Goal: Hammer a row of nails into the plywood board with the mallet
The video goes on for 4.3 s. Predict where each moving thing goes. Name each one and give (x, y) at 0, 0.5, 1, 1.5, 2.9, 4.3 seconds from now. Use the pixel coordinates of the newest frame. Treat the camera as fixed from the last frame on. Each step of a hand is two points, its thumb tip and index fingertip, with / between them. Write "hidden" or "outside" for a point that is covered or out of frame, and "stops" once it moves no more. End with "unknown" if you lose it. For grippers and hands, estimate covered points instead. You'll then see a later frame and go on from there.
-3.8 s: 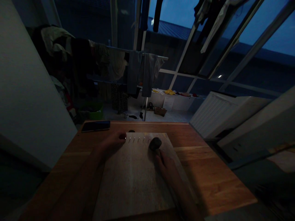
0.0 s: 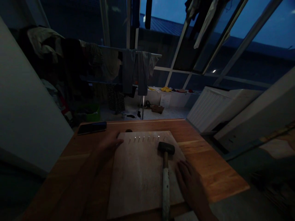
black-headed mallet with white handle: (166, 169) (166, 169) (166, 169) (167, 166) (172, 165) (172, 165)
plywood board: (145, 169) (184, 160) (176, 164) (150, 169) stops
left hand: (124, 141)/(124, 136) (162, 157)/(164, 147) (151, 152)/(151, 150) (128, 142)/(129, 139) (141, 137)/(143, 135) (143, 147)/(145, 146)
right hand: (178, 170)/(176, 164) (220, 162)/(219, 161) unknown

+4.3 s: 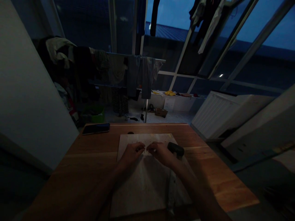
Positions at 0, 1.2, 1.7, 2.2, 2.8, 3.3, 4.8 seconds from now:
black-headed mallet with white handle: (173, 172) (173, 172) (173, 172) (173, 172) (176, 179) (176, 173) (172, 162)
plywood board: (148, 171) (110, 169) (114, 172) (140, 179) (138, 173) stops
left hand: (144, 150)/(146, 149) (73, 180)/(76, 173) (78, 181)/(79, 175) unknown
right hand: (150, 150)/(146, 152) (147, 186)/(146, 170) (153, 185)/(150, 172) (178, 181)/(175, 172) (173, 177)/(173, 160) (173, 175)/(173, 158) (169, 161)/(168, 147)

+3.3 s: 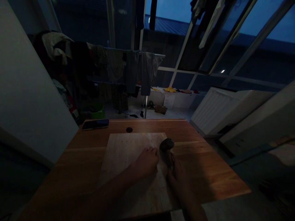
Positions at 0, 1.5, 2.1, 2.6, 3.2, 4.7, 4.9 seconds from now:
black-headed mallet with white handle: (172, 166) (167, 151) (166, 147) (164, 139) (164, 139) (165, 141) (165, 141)
left hand: (156, 166)/(157, 162) (155, 134)/(158, 132) (155, 135)/(157, 134) (154, 135)/(157, 130) (155, 134)/(157, 129) unknown
right hand: (170, 167)/(170, 152) (166, 155)/(165, 142) (163, 150)/(162, 142) (161, 134)/(163, 135) (162, 133)/(161, 139) (163, 132)/(160, 134) (162, 132)/(160, 135)

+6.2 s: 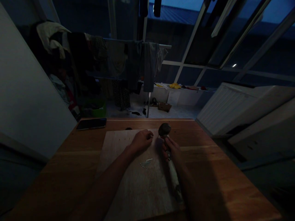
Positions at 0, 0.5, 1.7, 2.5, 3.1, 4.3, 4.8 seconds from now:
black-headed mallet with white handle: (169, 157) (169, 157) (164, 158) (163, 158) (167, 156) (165, 157) (164, 157)
left hand: (151, 138)/(153, 137) (151, 137)/(152, 137) (151, 137)/(152, 138) (151, 137)/(152, 138) (151, 156)/(149, 154) (146, 138)/(148, 137) (146, 138)/(147, 137)
right hand: (164, 137)/(161, 138) (163, 138)/(161, 138) (157, 137)/(155, 140) (156, 139)/(155, 141) (162, 136)/(160, 137) (160, 137)/(158, 139) (158, 137)/(156, 138)

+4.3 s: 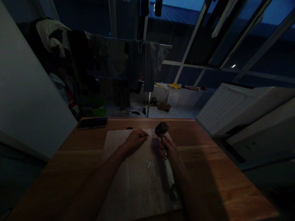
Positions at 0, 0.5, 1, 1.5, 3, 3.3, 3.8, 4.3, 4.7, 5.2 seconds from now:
black-headed mallet with white handle: (166, 157) (165, 157) (160, 158) (160, 158) (166, 156) (165, 156) (165, 156) (154, 156) (154, 157) (152, 158)
left hand: (147, 138)/(148, 137) (147, 137)/(148, 137) (146, 136)/(147, 138) (146, 137)/(147, 138) (140, 142)/(141, 144) (139, 137)/(139, 141) (140, 137)/(143, 137) stops
right hand: (161, 136)/(159, 139) (159, 137)/(157, 138) (153, 141)/(152, 146) (152, 141)/(152, 145) (162, 136)/(158, 135) (161, 137)/(158, 136) (160, 137)/(157, 137) (148, 136)/(148, 141) (147, 138)/(147, 142) (145, 140)/(145, 142)

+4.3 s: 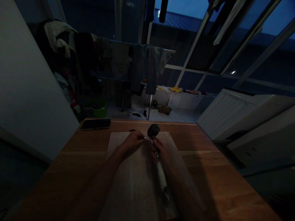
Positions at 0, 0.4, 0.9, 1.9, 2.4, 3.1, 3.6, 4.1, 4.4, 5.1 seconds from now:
black-headed mallet with white handle: (158, 159) (158, 160) (156, 161) (162, 160) (162, 160) (159, 161) (154, 162) (152, 162) (156, 160) (163, 157)
left hand: (144, 140)/(145, 141) (143, 140)/(145, 140) (143, 140)/(145, 141) (150, 168)/(158, 166) (135, 140)/(136, 141) (139, 140)/(140, 141) (139, 140)/(139, 141) (139, 140)/(140, 140) (138, 142)/(140, 136) (150, 166)/(153, 167)
right hand: (152, 138)/(152, 144) (151, 141)/(151, 145) (149, 143)/(148, 145) (157, 139)/(154, 142) (157, 139)/(154, 140) (152, 141)/(149, 141) (147, 144)/(144, 145) (145, 146)/(143, 150) (151, 142)/(146, 142) (160, 138)/(155, 140)

